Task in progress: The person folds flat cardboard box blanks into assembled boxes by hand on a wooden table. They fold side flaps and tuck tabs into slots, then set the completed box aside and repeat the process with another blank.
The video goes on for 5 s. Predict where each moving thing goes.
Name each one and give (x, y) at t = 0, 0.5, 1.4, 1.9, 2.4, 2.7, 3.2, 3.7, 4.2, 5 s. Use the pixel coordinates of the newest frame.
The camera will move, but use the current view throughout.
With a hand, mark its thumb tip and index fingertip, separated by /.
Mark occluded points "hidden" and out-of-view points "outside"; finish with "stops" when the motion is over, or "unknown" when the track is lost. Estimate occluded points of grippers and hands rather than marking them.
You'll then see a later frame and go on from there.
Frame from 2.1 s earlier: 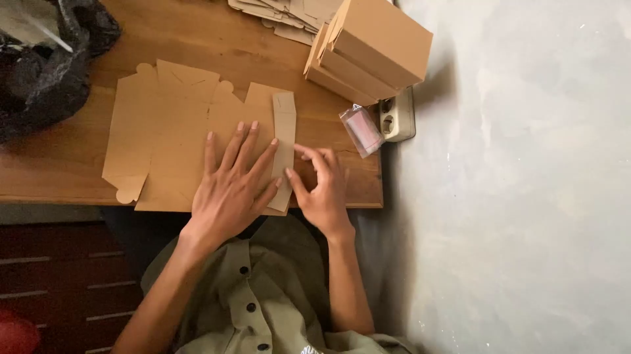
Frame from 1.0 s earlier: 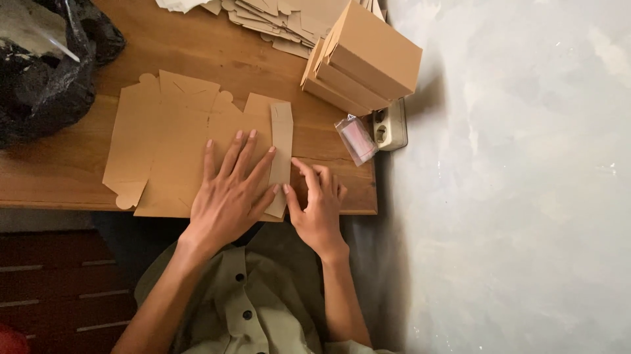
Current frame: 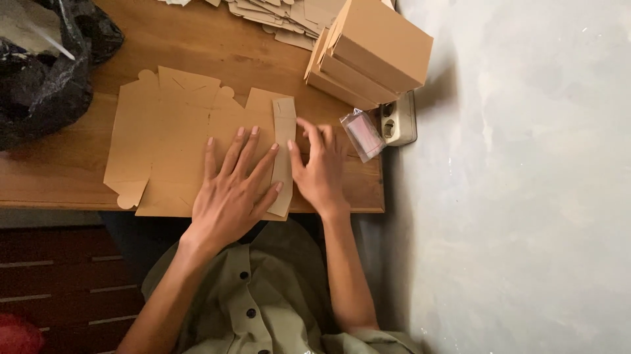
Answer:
flat brown cardboard box blank: (197, 146) (198, 145) (200, 147) (198, 149) (190, 165) (235, 114) (232, 122) (231, 117) (237, 114) (235, 114)
left hand: (281, 185)/(277, 149) (281, 186)/(277, 150) (281, 186)/(277, 150) (281, 184)/(265, 136) (261, 293)/(276, 271) (292, 223)/(276, 171) (249, 212)/(263, 187) (274, 198)/(256, 187) (272, 190)/(260, 158) (271, 192)/(260, 158)
right hand: (291, 145)/(297, 123) (289, 178)/(302, 182) (292, 153)/(301, 163) (306, 184)/(273, 161) (305, 183)/(322, 170) (298, 172)/(304, 170) (293, 186)/(311, 204) (285, 189)/(283, 182) (283, 187)/(288, 165) (281, 194)/(286, 165)

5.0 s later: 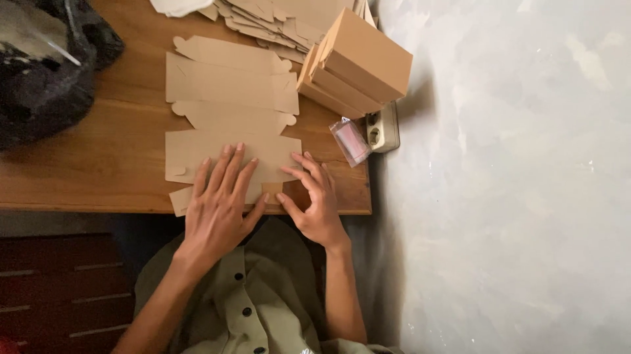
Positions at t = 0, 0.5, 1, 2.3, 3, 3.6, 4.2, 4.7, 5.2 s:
left hand: (266, 194)/(255, 161) (265, 192)/(255, 162) (266, 193)/(256, 161) (266, 192)/(255, 160) (265, 192)/(255, 161) (264, 192)/(255, 161) (251, 206)/(252, 191) (171, 212)/(172, 197) (201, 192)/(193, 189)
right hand: (276, 195)/(280, 168) (280, 176)/(283, 165) (276, 197)/(276, 174) (274, 183)/(285, 158) (275, 197)/(276, 171) (279, 181)/(281, 165) (275, 185)/(279, 168) (266, 191)/(236, 150) (220, 186)/(233, 147)

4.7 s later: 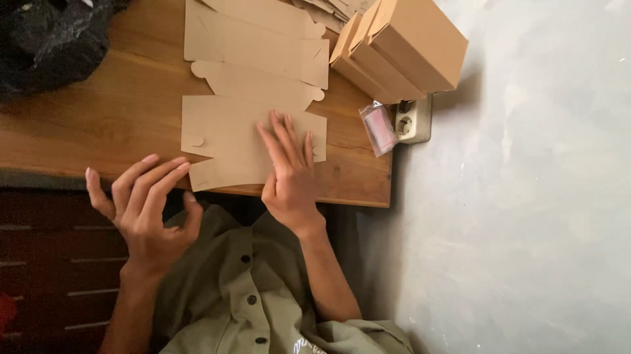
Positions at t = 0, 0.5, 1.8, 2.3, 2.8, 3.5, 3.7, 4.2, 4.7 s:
left hand: (186, 186)/(188, 171) (219, 169)/(212, 165) (212, 157)/(210, 123) (214, 167)/(211, 125) (216, 169)/(211, 119) (213, 159)/(212, 122) (215, 175)/(219, 130) (215, 156)/(212, 120) (215, 172)/(215, 126)
right hand: (286, 172)/(260, 124) (241, 165)/(257, 122) (236, 167)/(257, 121) stops

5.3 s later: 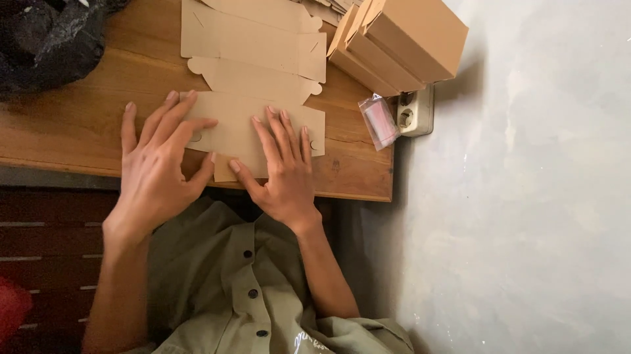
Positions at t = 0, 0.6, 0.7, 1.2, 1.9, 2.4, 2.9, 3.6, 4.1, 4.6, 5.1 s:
left hand: (210, 154)/(212, 127) (215, 170)/(220, 135) (213, 165)/(219, 132) (219, 177)/(224, 142) (223, 173)/(216, 167) (219, 138)/(206, 135) (297, 174)/(299, 139) (296, 168)/(288, 148) stops
right hand: (234, 162)/(253, 119) (233, 163)/(254, 118) (233, 163)/(254, 118) (249, 162)/(250, 137) (321, 165)/(308, 162) (315, 152)/(334, 132) (310, 156)/(307, 139) (302, 138)/(313, 115) (301, 155)/(310, 121) (299, 137)/(310, 112) (303, 149)/(309, 116)

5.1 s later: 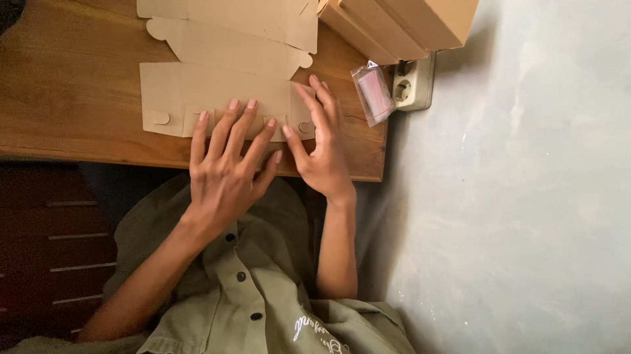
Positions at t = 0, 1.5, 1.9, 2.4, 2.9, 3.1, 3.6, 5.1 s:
flat brown cardboard box blank: (231, 49) (233, 52) (233, 52) (231, 51) (232, 56) (234, 57) (237, 57) (237, 62)
left hand: (278, 147)/(272, 123) (280, 147)/(272, 124) (278, 148)/(275, 123) (197, 154)/(177, 105) (178, 126)/(171, 97) (183, 130)/(179, 96) (184, 100)/(173, 57) (185, 113)/(149, 60)
right hand: (289, 126)/(296, 88) (287, 132)/(276, 106) (287, 114)/(284, 96) (235, 112)/(250, 70) (214, 123)/(248, 71) stops

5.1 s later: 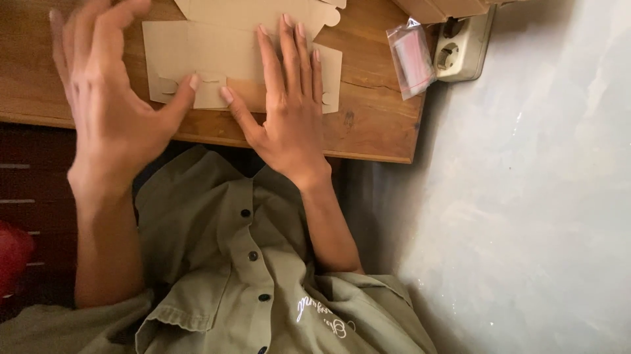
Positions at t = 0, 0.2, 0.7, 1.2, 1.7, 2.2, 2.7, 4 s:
left hand: (191, 77)/(146, 11) (191, 70)/(150, 11) (193, 76)/(146, 13) (193, 87)/(156, 17) (191, 69)/(161, 18) (190, 67)/(144, 24) (191, 96)/(160, 19) (217, 80)/(172, 45)
right hand: (223, 90)/(262, 29) (223, 91)/(262, 30) (223, 91)/(262, 30) (222, 91)/(261, 29) (223, 90)/(260, 29) (225, 90)/(258, 31) (224, 90)/(257, 31) (321, 110)/(324, 91)

